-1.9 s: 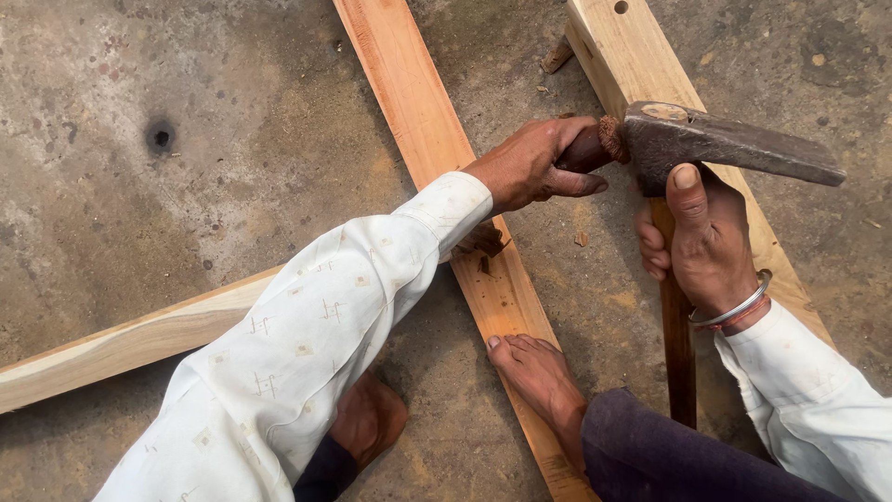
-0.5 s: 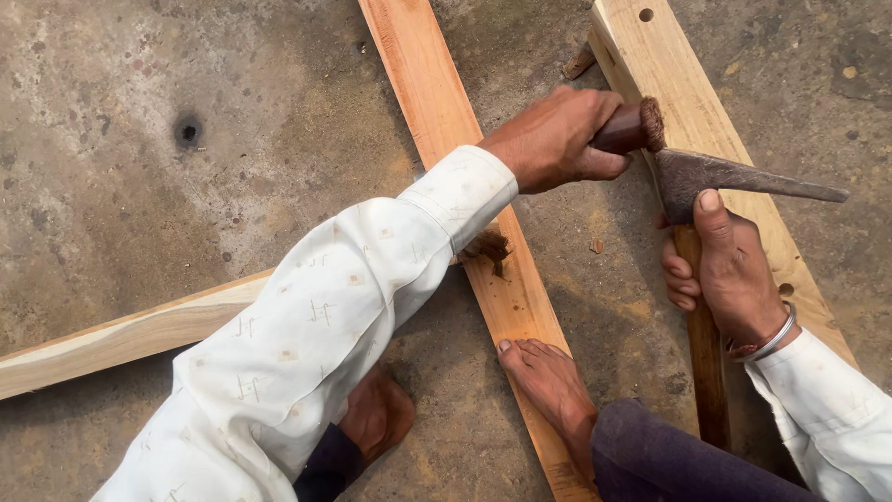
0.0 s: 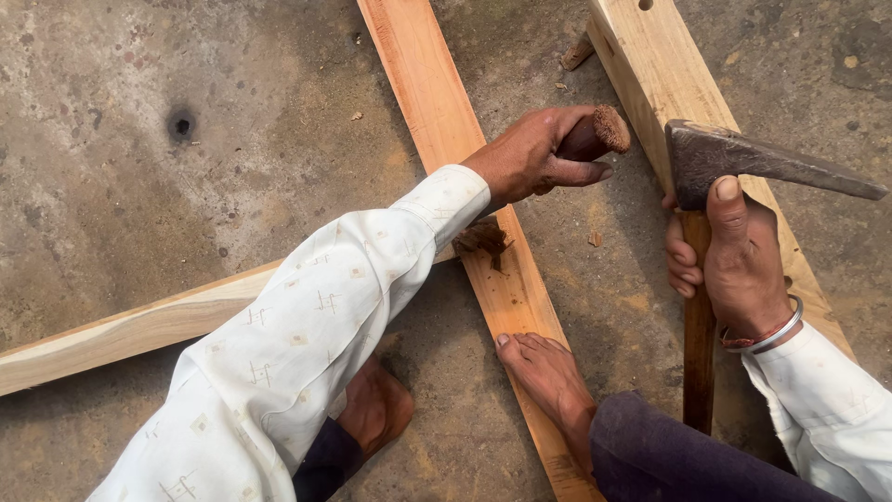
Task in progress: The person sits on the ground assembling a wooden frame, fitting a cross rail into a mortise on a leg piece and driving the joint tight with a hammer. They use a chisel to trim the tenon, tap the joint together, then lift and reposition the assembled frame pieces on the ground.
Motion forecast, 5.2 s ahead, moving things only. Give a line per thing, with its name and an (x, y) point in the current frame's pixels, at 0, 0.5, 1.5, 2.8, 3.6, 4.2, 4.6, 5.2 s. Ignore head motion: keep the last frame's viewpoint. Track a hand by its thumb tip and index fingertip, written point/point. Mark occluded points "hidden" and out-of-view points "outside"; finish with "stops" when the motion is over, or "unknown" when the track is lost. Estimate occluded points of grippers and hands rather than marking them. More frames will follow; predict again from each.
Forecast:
wooden-handled chisel: (583, 139) (589, 140) (590, 166) (562, 131) (597, 146) (570, 144) (576, 148) (588, 173)
adze hammer with wooden handle: (697, 244) (699, 203) (667, 229) (676, 256) (682, 214) (668, 219) (688, 221) (678, 234)
left hand: (610, 176)/(606, 144) (613, 175)/(608, 143) (608, 210)/(601, 172) (608, 153)/(587, 129) (623, 176)/(613, 146) (594, 170)/(595, 139) (605, 176)/(603, 142) (612, 203)/(612, 170)
right hand: (738, 179)/(669, 212) (732, 139)/(667, 178) (684, 153)/(650, 204) (704, 190)/(652, 232) (711, 142)/(659, 187) (668, 130)/(647, 186) (711, 145)/(659, 195) (701, 165)/(656, 213)

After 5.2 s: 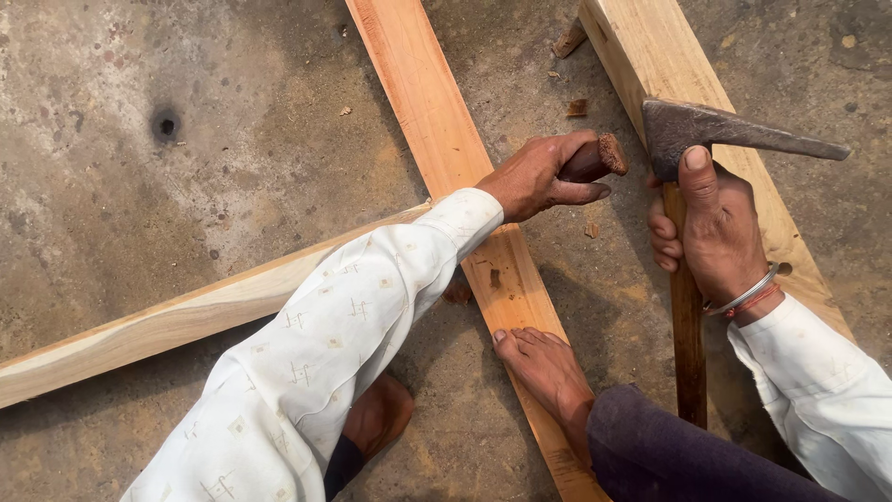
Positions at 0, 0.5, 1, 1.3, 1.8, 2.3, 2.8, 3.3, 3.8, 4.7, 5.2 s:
wooden-handled chisel: (583, 163) (574, 175) (571, 193) (576, 191) (563, 179) (563, 185) (597, 147) (565, 192) (576, 218) (560, 193) (565, 207)
adze hammer with wooden handle: (676, 223) (679, 220) (667, 228) (658, 250) (662, 247) (662, 238) (659, 257) (676, 239) (657, 261) (650, 251) (637, 268)
left hand: (608, 193)/(607, 159) (599, 211)/(598, 175) (599, 230)/(598, 190) (606, 224)/(603, 197) (592, 214)/(590, 186) (588, 222)/(589, 190) (629, 188)/(625, 160) (590, 227)/(589, 195) (596, 258)/(587, 224) (585, 229)/(580, 202) (589, 243)/(580, 213)
right hand: (698, 152)/(653, 202) (708, 164)/(658, 204) (697, 175)/(653, 226) (678, 195)/(639, 241) (696, 186)/(642, 218) (682, 190)/(645, 239) (683, 197)/(636, 235) (716, 199)/(653, 225) (683, 228)/(645, 275) (670, 209)/(634, 259) (645, 224)/(633, 287)

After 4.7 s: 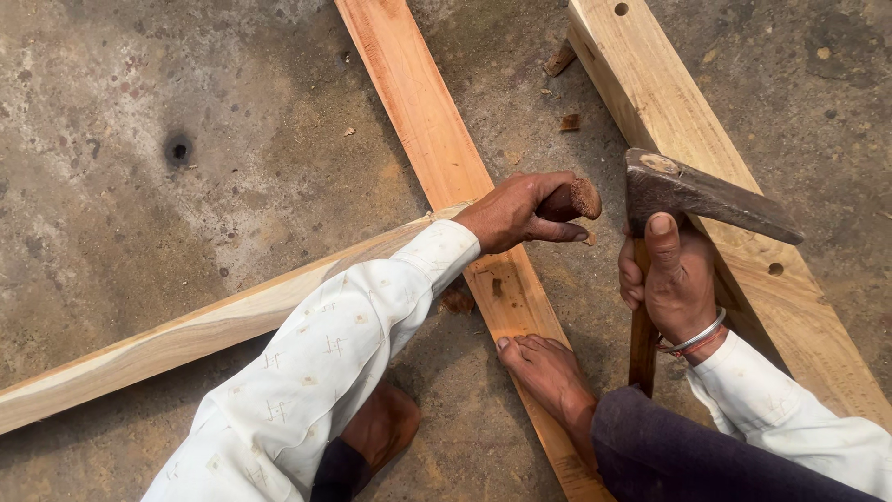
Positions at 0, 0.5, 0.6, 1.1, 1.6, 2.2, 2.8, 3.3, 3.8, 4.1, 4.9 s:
wooden-handled chisel: (557, 205) (563, 217) (566, 218) (476, 125) (427, 110) (367, 68) (310, 97) (302, 103) (313, 127) (271, 105) (279, 96)
adze hammer with wooden handle: (645, 258) (643, 270) (647, 276) (636, 339) (631, 361) (586, 343) (560, 267) (574, 272) (617, 320) (601, 309) (752, 90)
left hand: (583, 239)/(577, 213) (587, 251)/(577, 224) (594, 246)/(590, 218) (534, 130)/(513, 94) (505, 100)/(464, 30) (449, 89)/(417, 20) (349, 59)/(339, 46) (336, 49)/(335, 73) (330, 86)/(313, 60) (307, 79)/(308, 26) (417, 171)/(416, 143)
right hand: (662, 217)/(631, 266) (639, 232)/(632, 294) (637, 233)/(632, 292) (595, 299)/(605, 331) (589, 294)/(595, 326) (607, 308)/(621, 340) (596, 360)/(596, 355) (591, 388)/(594, 384) (652, 372)/(670, 374) (638, 338)/(657, 355) (701, 153)/(738, 173)

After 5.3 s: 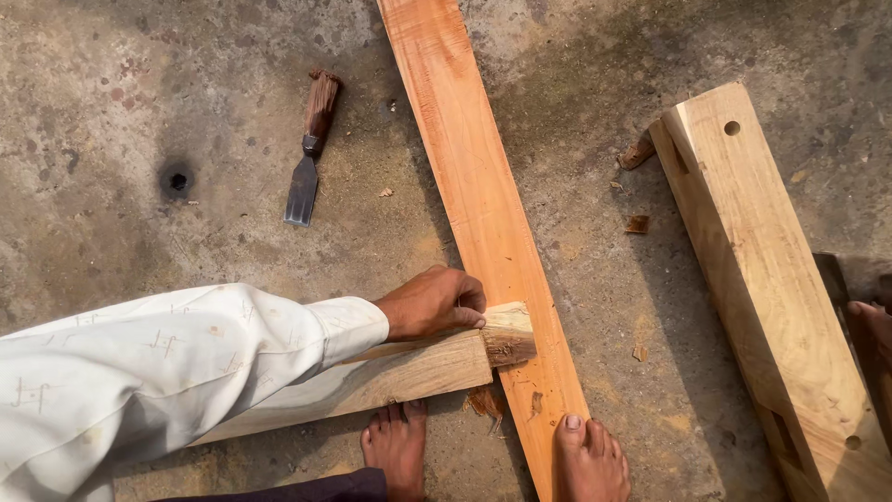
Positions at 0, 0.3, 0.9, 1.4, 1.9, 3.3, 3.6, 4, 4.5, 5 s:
adze hammer with wooden handle: (847, 310) (870, 348) stops
long pale wooden rail with tenon: (300, 400) (300, 400) (283, 399) (240, 324) (228, 302) (332, 298) (344, 324) (340, 347) (326, 332) (323, 335)
thick wooden leg with mortises and holes: (787, 349) (787, 349) (783, 337) (773, 327) (771, 329) (768, 341) (766, 348) (735, 360) (723, 348) (719, 346)
left hand: (480, 322)/(465, 313) (442, 276)/(435, 271) (443, 320)/(427, 329) (410, 423)/(397, 400) (409, 402)/(385, 398) (424, 418)/(414, 389) (418, 428)/(412, 395) (413, 436)/(416, 396) (407, 434)/(411, 395) (409, 427)/(397, 399)
right hand: (582, 422)/(596, 427) (612, 385)/(633, 370) (773, 295)/(806, 285) (776, 297)/(811, 293) (723, 308)/(810, 257) (731, 338)/(803, 259) (727, 363)/(806, 277) (703, 379)/(778, 289) (694, 374)/(763, 291) (687, 378)/(762, 295)

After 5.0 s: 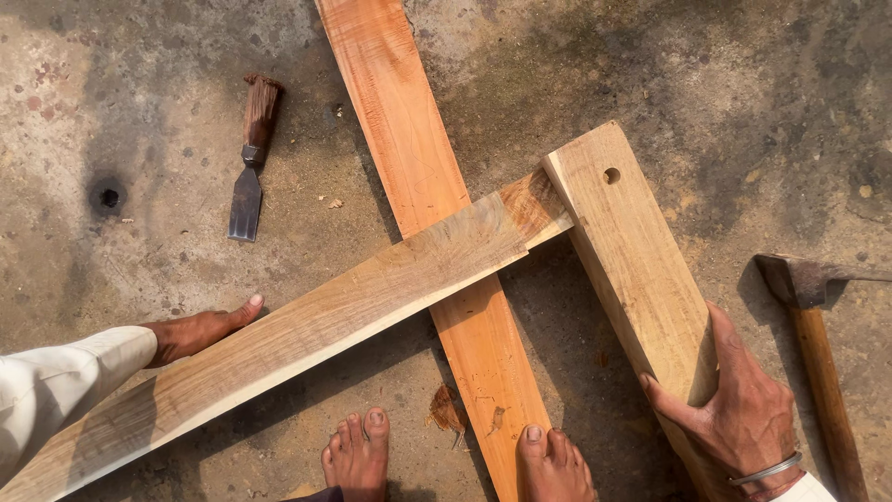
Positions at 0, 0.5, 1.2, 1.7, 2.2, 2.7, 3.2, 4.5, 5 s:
long pale wooden rail with tenon: (286, 346) (274, 328) (310, 288) (337, 272) (354, 256) (389, 239) (388, 237) (413, 226) (410, 227)
thick wooden leg with mortises and holes: (676, 349) (665, 367) (717, 353) (772, 339) (798, 336) (787, 345) (787, 344) (822, 345) (819, 366)
left hand: (380, 433)/(367, 405) (380, 416)/(355, 404) (388, 441)/(382, 407) (386, 444)/(386, 409) (386, 431)/(368, 405) (380, 415)/(368, 392) (439, 269)/(441, 179) (479, 254)/(474, 158) (473, 249)/(469, 156)
right hand: (645, 382)/(715, 299) (635, 387)/(702, 305) (685, 368)/(758, 286) (738, 352)/(815, 273) (754, 339)/(841, 261) (737, 328)/(822, 252) (736, 326)/(822, 249) (757, 312)/(844, 242) (836, 293)/(822, 292)

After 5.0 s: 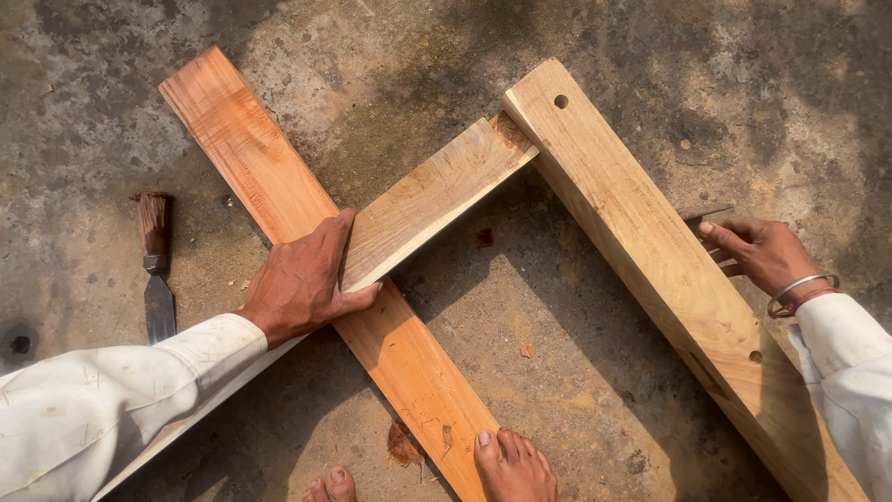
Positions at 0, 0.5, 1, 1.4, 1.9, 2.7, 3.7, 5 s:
adze hammer with wooden handle: (705, 230) (707, 241) (763, 246) (780, 255) (753, 272) (743, 289) (707, 299) (707, 265)
long pale wooden rail with tenon: (314, 286) (310, 284) (303, 287) (274, 315) (242, 336) (236, 331) (325, 310) (290, 274)
thick wooden leg with mortises and holes: (690, 293) (690, 293) (690, 293) (690, 293) (690, 293) (690, 293) (686, 345) (654, 310)
left hand: (376, 288)/(351, 209) (379, 286)/(349, 211) (387, 286)/(355, 209) (390, 280)/(356, 208) (392, 279)/(355, 208) (379, 282)/(347, 209) (375, 312)/(355, 222) (433, 226)/(394, 154)
right hand: (701, 231)/(696, 233) (687, 255)/(698, 242) (768, 265)/(791, 257) (783, 285)/(805, 280) (776, 289)/(798, 283) (770, 316)/(790, 304) (674, 404)/(724, 320) (688, 283)/(712, 289)

